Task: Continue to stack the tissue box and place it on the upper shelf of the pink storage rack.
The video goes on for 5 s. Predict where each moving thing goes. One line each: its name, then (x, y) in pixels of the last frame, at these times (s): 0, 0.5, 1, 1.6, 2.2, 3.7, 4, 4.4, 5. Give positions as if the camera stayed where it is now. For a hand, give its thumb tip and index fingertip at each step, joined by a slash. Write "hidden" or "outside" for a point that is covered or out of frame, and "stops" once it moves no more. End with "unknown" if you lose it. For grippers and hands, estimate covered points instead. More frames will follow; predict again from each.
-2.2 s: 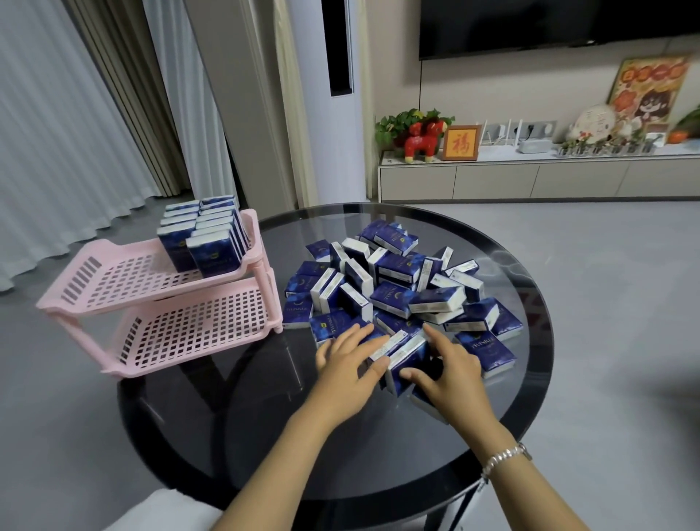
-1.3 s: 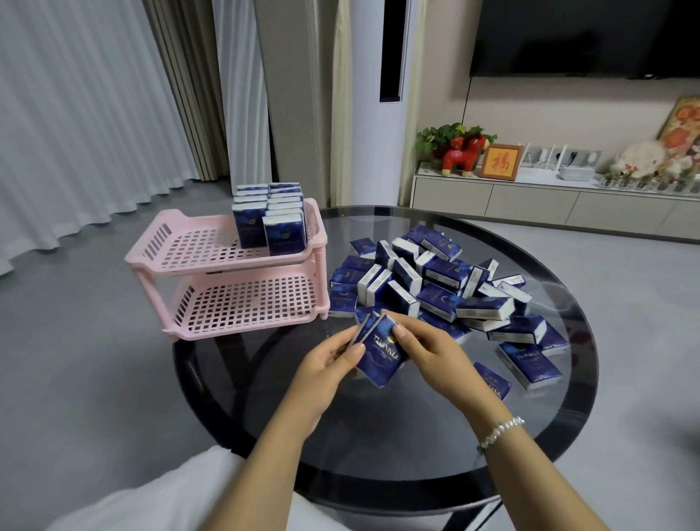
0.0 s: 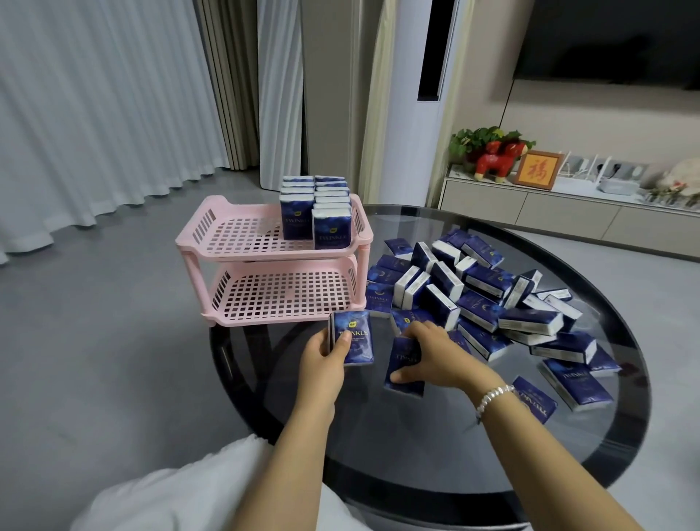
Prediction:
pair of blue tissue packs: (351, 337) (359, 337) (348, 326) (289, 254) (282, 208) (302, 213) stops
blue tissue pack: (406, 366) (403, 326) (378, 319) (314, 250) (293, 221) (307, 235) stops
blue tissue pack: (534, 400) (534, 400) (534, 400) (534, 400) (534, 400) (534, 400) (534, 400) (534, 400) (517, 393)
left hand: (347, 331)/(349, 326) (360, 332)/(361, 323) (362, 323)/(349, 316) (325, 253)/(313, 233) (299, 228)/(292, 202) (316, 236)/(278, 202) (348, 274)/(331, 244) (462, 348)/(462, 337) (502, 399)/(503, 381)
right hand: (390, 373)/(400, 338) (411, 317)/(423, 330) (386, 315)/(370, 315) (330, 245)/(322, 215) (295, 189)/(282, 176) (349, 221)/(337, 198) (415, 287)/(395, 275) (518, 380)/(506, 359) (507, 401)/(523, 378)

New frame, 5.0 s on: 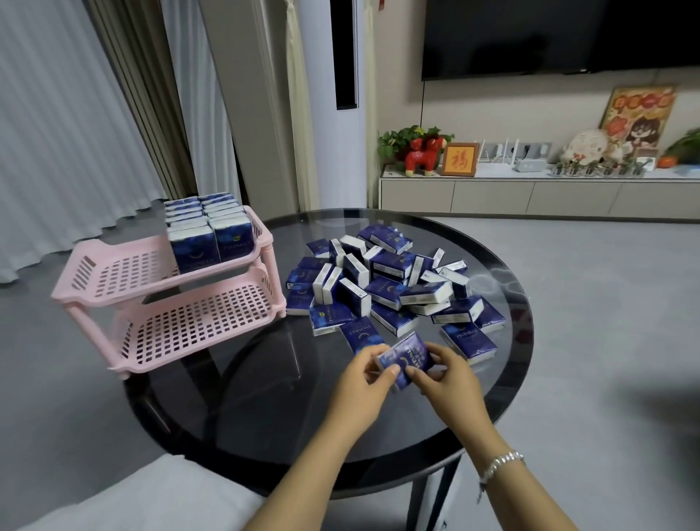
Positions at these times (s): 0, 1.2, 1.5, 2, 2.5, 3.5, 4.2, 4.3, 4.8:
blue tissue pack: (405, 358) (299, 341) (302, 353) (287, 352) (283, 357) (298, 351) (298, 351) (294, 353) (296, 365)
blue tissue pack: (363, 336) (349, 325) (322, 330) (291, 332) (285, 336) (299, 343) (305, 345) (302, 347) (303, 359)
blue tissue pack: (330, 317) (330, 317) (330, 317) (330, 317) (327, 333) (306, 318) (297, 320) (295, 321) (300, 330)
blue tissue pack: (353, 297) (353, 297) (353, 297) (353, 297) (353, 297) (353, 297) (352, 298) (350, 299) (341, 316)
left hand: (396, 366)/(396, 350) (291, 319)/(300, 321) (308, 321)/(317, 316) (284, 325)/(282, 317) (280, 330)/(274, 319) (305, 311)/(310, 307) (283, 312)/(282, 303) (282, 309)/(281, 304) (288, 319)/(284, 309)
right hand: (404, 367)/(420, 344) (363, 315)/(366, 300) (327, 306)/(320, 301) (335, 315)/(333, 306) (319, 338)/(331, 316) (308, 310)/(299, 300) (351, 301)/(361, 293) (353, 297)/(361, 297) (353, 315)/(354, 299)

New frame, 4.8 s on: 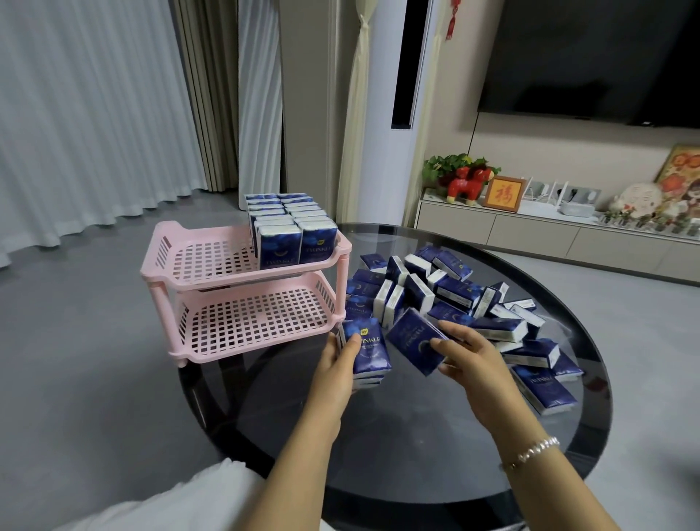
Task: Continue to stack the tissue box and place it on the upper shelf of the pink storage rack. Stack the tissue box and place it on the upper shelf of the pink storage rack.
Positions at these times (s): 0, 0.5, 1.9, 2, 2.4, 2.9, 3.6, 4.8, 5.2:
blue tissue pack: (367, 384) (377, 390) (379, 339) (376, 335) (314, 263) (208, 171) (228, 201) stops
blue tissue pack: (367, 378) (377, 384) (382, 348) (378, 344) (317, 270) (210, 176) (229, 207) stops
blue tissue pack: (366, 347) (371, 354) (384, 361) (381, 355) (319, 281) (212, 182) (231, 214) (225, 218) (225, 218)
blue tissue pack: (418, 340) (397, 349) (387, 392) (384, 389) (326, 323) (217, 220) (236, 239) (225, 245) (225, 245)
left hand: (359, 333)/(350, 321) (378, 334)/(373, 328) (390, 395)/(371, 332) (388, 391)/(371, 328) (331, 331)/(319, 267) (219, 226)/(207, 164) (237, 240)/(215, 190) (315, 234)/(324, 219) (380, 297)/(376, 283)
right hand: (432, 341)/(433, 324) (390, 322)/(383, 315) (400, 394)/(388, 336) (396, 387)/(386, 331) (341, 314)/(325, 259) (231, 214)/(230, 165) (236, 226)/(227, 193) (338, 222)/(328, 205) (394, 282)/(386, 271)

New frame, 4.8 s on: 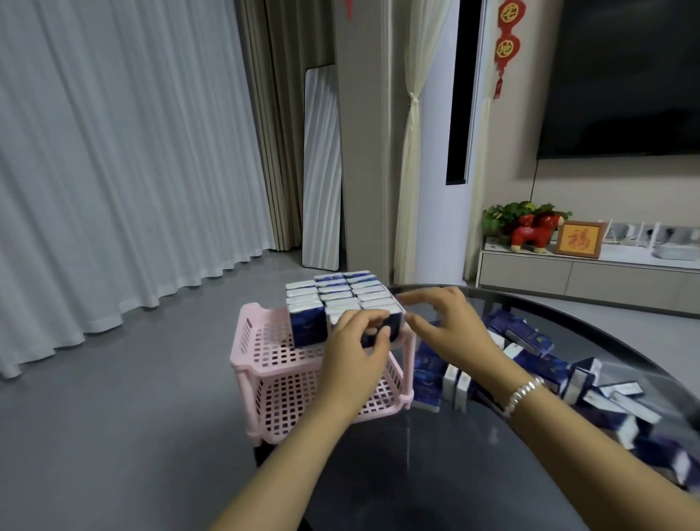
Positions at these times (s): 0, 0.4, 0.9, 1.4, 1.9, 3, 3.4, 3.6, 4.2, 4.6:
blue tissue pack: (428, 394) (426, 399) (424, 406) (421, 412) (436, 454) (403, 461) (402, 449) (415, 470) (412, 468) (419, 477)
blue tissue pack: (430, 369) (430, 369) (423, 357) (431, 378) (427, 410) (438, 414) (425, 437) (423, 446) stops
blue tissue pack: (464, 389) (464, 389) (464, 389) (464, 389) (464, 389) (464, 389) (464, 389) (464, 389) (488, 465) (483, 449)
left hand: (384, 326)/(392, 311) (451, 381)/(446, 363) (456, 376)/(438, 357) (473, 400)/(460, 377) (443, 452)/(438, 423) (405, 461)/(400, 442) (405, 436)/(414, 425) (426, 444)/(424, 429) (418, 443)/(411, 426) (422, 445)/(415, 430)
right hand: (405, 312)/(394, 294) (465, 364)/(455, 350) (427, 350)/(416, 340) (441, 378)/(423, 361) (434, 415)/(418, 391) (430, 405)/(447, 395) (428, 421)/(421, 423) (428, 429)/(422, 426) (490, 470)/(494, 440) (495, 458)/(491, 434)

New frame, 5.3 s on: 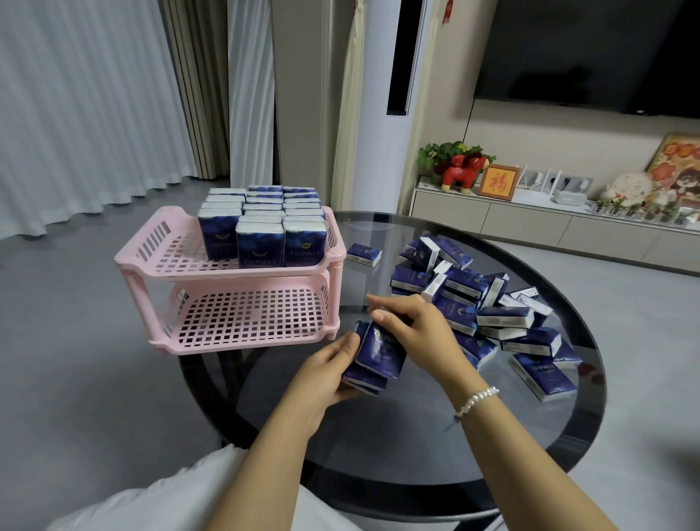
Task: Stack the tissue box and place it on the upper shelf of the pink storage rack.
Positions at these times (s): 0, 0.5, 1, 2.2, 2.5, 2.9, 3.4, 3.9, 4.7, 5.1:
blue tissue pack: (361, 385) (357, 382) (354, 376) (306, 324) hidden hidden hidden (220, 211) stops
blue tissue pack: (361, 369) (352, 363) (349, 353) (311, 329) hidden hidden hidden (216, 219) stops
blue tissue pack: (382, 349) (372, 348) (370, 346) (334, 329) (273, 284) (204, 219) (220, 242) (217, 247) stops
blue tissue pack: (477, 348) (477, 348) (443, 361) (386, 376) (386, 376) (386, 376) (386, 376) (386, 376) (386, 376) (392, 375)
left hand: (358, 334)/(364, 333) (365, 346)/(373, 343) (365, 347)/(368, 341) (330, 329)/(330, 299) (271, 273)/(274, 245) (198, 208)/(206, 188) (213, 238)/(206, 209) (218, 256)/(212, 222) (338, 309)/(343, 297) (383, 360)/(372, 341)
right hand: (371, 311)/(364, 292) (409, 310)/(399, 303) (434, 372)/(449, 340) (354, 317)/(336, 294) (286, 265)/(272, 242) (208, 197)/(205, 170) (223, 219)/(216, 202) (222, 222)/(210, 215) (387, 324)/(377, 307) (411, 374)/(420, 358)

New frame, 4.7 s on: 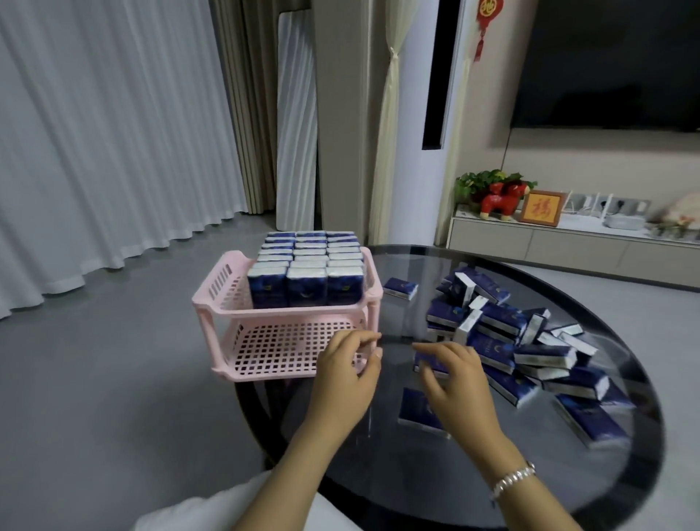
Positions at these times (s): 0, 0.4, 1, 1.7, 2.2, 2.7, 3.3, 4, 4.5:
blue tissue pack: (421, 411) (429, 411) (404, 375) (393, 375) (411, 377) (420, 391) (411, 385) (413, 403) (421, 407)
blue tissue pack: (429, 362) (429, 362) (429, 362) (433, 369) (449, 373) (427, 370) (413, 361) (416, 376) (421, 398)
blue tissue pack: (467, 326) (467, 326) (467, 326) (467, 326) (467, 326) (467, 326) (460, 329) (454, 352) (426, 380)
left hand: (376, 347)/(380, 335) (419, 396)/(408, 376) (404, 369)/(401, 369) (391, 366)/(386, 359) (402, 369)/(405, 353) (421, 366)/(419, 358) (405, 359)/(410, 348) (404, 371)/(410, 353) (408, 350)/(434, 368)
right hand: (422, 361)/(412, 344) (447, 411)/(457, 395) (449, 360)/(453, 347) (435, 373)/(444, 356) (466, 357)/(458, 347) (452, 342)/(447, 333) (461, 333)/(467, 329) (470, 337)/(457, 332) (423, 344)/(409, 339)

